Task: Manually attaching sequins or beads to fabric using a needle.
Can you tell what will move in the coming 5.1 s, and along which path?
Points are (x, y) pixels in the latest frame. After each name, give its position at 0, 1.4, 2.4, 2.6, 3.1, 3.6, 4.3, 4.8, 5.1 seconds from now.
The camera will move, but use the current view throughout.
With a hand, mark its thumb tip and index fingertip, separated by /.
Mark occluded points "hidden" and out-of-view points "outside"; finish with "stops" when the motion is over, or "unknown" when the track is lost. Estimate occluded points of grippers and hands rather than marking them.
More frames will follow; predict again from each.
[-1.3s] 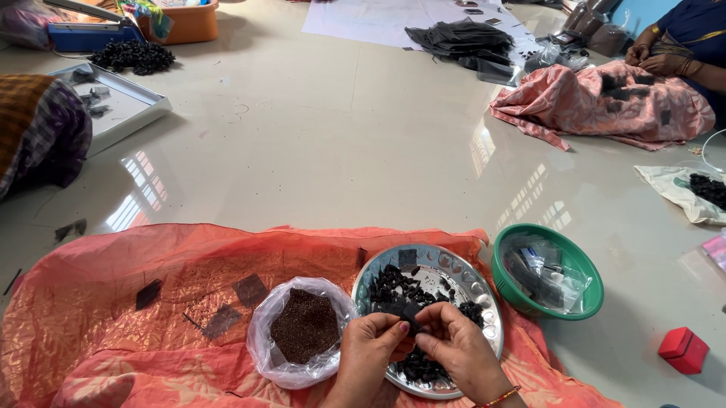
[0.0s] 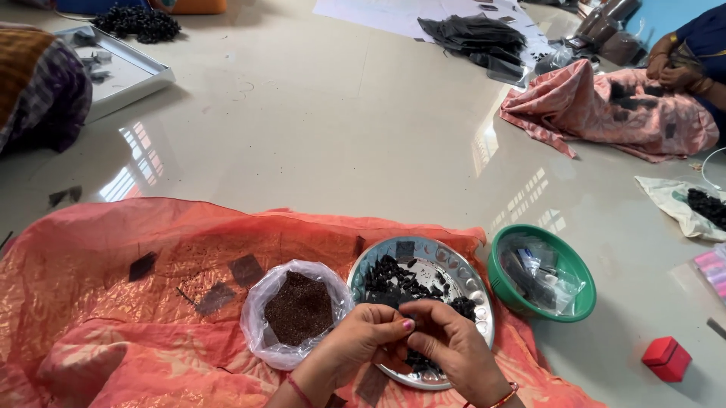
black mesh fabric square: (413, 324) (426, 331) (414, 327) (416, 329) (414, 332) hidden hidden hidden hidden
black mesh fabric square: (405, 250) (405, 250) (405, 250) (405, 250) (405, 250) (405, 250) (403, 240) (348, 266) (325, 262)
left hand: (407, 320)/(405, 333) (416, 324)/(416, 334) (405, 315)/(404, 340) (416, 325)/(412, 335) (414, 328)/(407, 343) (391, 309)/(388, 305) (308, 262)/(315, 259) (350, 278)/(349, 267) (330, 269)/(333, 259)
right hand: (413, 331)/(408, 315) (426, 332)/(422, 342) (422, 336)/(426, 338) (420, 336)/(423, 338) (423, 330)/(425, 339) (444, 313)/(442, 320) (401, 251)/(416, 251) (358, 274)/(365, 258) (342, 271)/(344, 259)

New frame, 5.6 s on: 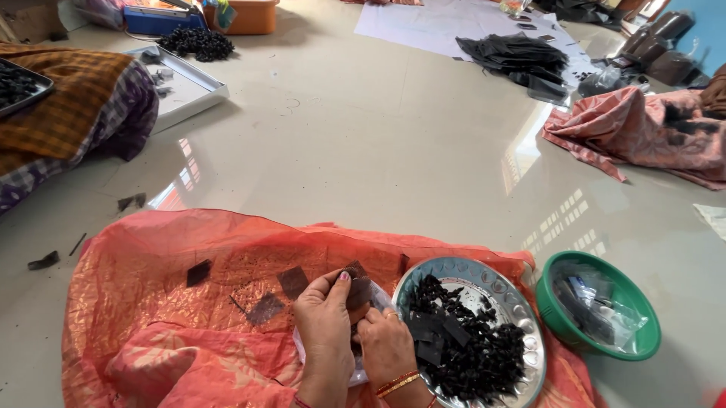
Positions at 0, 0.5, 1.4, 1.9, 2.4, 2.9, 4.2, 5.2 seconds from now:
black mesh fabric square: (355, 286) (432, 336) (458, 355) (450, 350) (470, 340) (477, 344) (486, 360) (497, 370)
left hand: (343, 276)/(352, 273) (420, 316)/(430, 316) (433, 335)/(443, 335) (431, 333)/(440, 335) (452, 338)/(459, 339) (458, 346)/(458, 347) (465, 352)/(466, 366) (473, 366)/(465, 369)
right hand: (358, 339)/(363, 337) (436, 322)/(440, 319) (473, 350)/(471, 338) (450, 354)/(453, 345) (466, 343)/(468, 332) (469, 350)/(471, 343) (471, 365)/(471, 359) (478, 379)/(482, 366)

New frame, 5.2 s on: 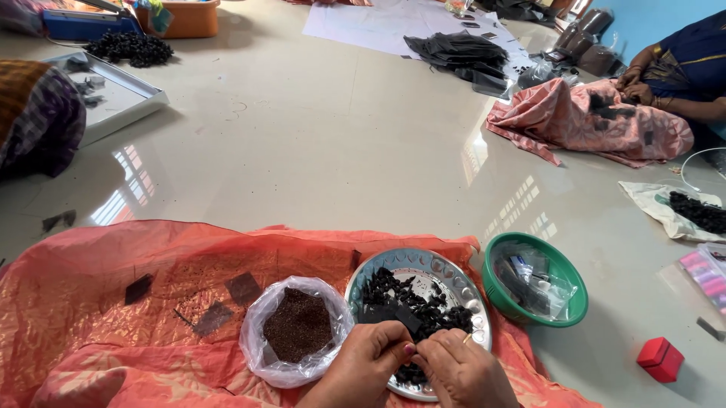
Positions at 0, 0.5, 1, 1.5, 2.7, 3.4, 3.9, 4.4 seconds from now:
black mesh fabric square: hidden hidden hidden hidden hidden (396, 317) (324, 279) (299, 275)
left hand: (414, 349)/(407, 353) (413, 339)/(401, 351) (421, 344)/(411, 352) (418, 340)/(418, 357) (382, 316)/(383, 307) (346, 300)/(352, 305) (316, 272)/(326, 272) (281, 270)/(289, 270)
right hand: (418, 361)/(421, 347) (434, 349)/(435, 337) (429, 361)/(429, 349) (432, 356)/(433, 334) (441, 324)/(440, 334) (410, 321)/(413, 322) (368, 300)/(366, 302) (318, 326)/(325, 324)

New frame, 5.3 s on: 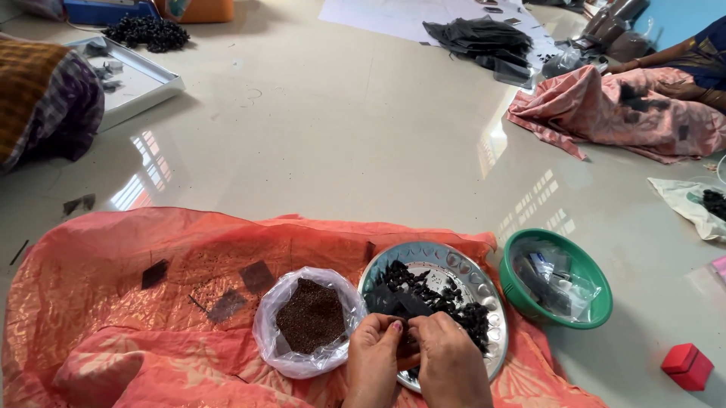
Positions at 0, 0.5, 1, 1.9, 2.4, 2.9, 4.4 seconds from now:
black mesh fabric square: (406, 337) (406, 334) (405, 333) (419, 329) (423, 321) (425, 335) (425, 332)
left hand: (396, 321)/(401, 324) (391, 318)/(397, 319) (392, 316)/(398, 319) (410, 323)/(413, 325) (418, 326)/(420, 323) (423, 345)/(423, 343) (424, 328)/(425, 340)
right hand: (416, 333)/(412, 323) (434, 342)/(429, 325) (416, 346)/(415, 326) (434, 325)/(435, 319) (433, 327)/(430, 317) (433, 343)/(432, 327) (437, 329)/(429, 327)

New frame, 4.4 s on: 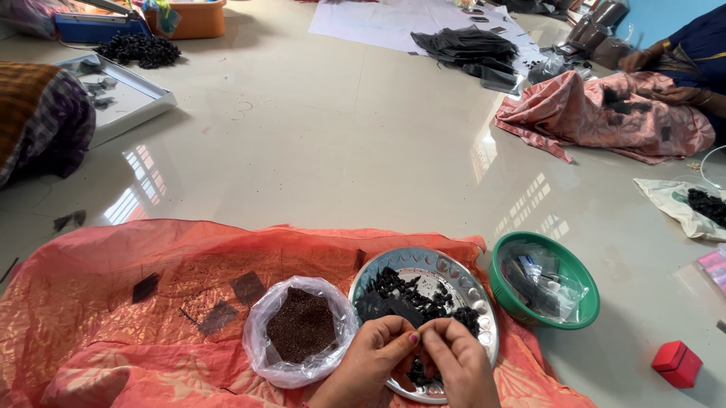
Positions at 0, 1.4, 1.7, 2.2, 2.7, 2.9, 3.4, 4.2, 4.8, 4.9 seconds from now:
black mesh fabric square: (417, 338) (432, 361) (439, 366) (438, 360) (439, 357) (442, 355) (440, 355) hidden hidden hidden
black mesh fabric square: hidden hidden hidden hidden hidden hidden (406, 312) (403, 307) (377, 294) (351, 293)
left hand: (416, 334)/(418, 346) (429, 352)/(420, 364) (435, 370)/(428, 369) (435, 355)/(428, 367) (435, 354)/(429, 367) (438, 357)/(435, 359) (436, 354)/(432, 354) (332, 291)/(333, 285) (377, 297)/(383, 296) (361, 291)/(370, 289)
right hand: (429, 335)/(422, 332) (436, 368)/(443, 355) (449, 368)/(444, 372) (440, 369)/(444, 367) (447, 353)/(450, 362) (454, 357)/(448, 368) (446, 353)/(450, 355) (416, 301)/(424, 297) (385, 305)/(385, 300) (365, 308)/(362, 296)

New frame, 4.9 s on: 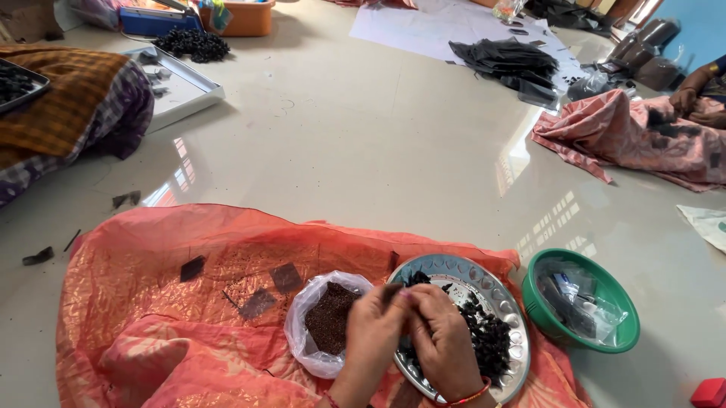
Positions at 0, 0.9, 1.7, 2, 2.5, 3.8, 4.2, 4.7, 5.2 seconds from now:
black mesh fabric square: (396, 294) (372, 292) (434, 349) (431, 351) (371, 296) (422, 339) (420, 335) (447, 325) (447, 331)
left hand: (403, 293)/(411, 292) (360, 284)/(373, 280) (428, 338)/(439, 335) (419, 335)/(436, 333) (354, 283)/(370, 279) (409, 324)/(422, 323) (410, 324)/(424, 322) (447, 339)/(453, 322) (442, 332)/(444, 335)
right hand: (410, 310)/(407, 298) (402, 296)/(405, 293) (446, 344)/(448, 337) (458, 365)/(449, 343) (392, 333)/(393, 327) (441, 334)/(440, 325) (430, 346)/(432, 334) (456, 329)/(456, 324) (449, 338)/(449, 325)

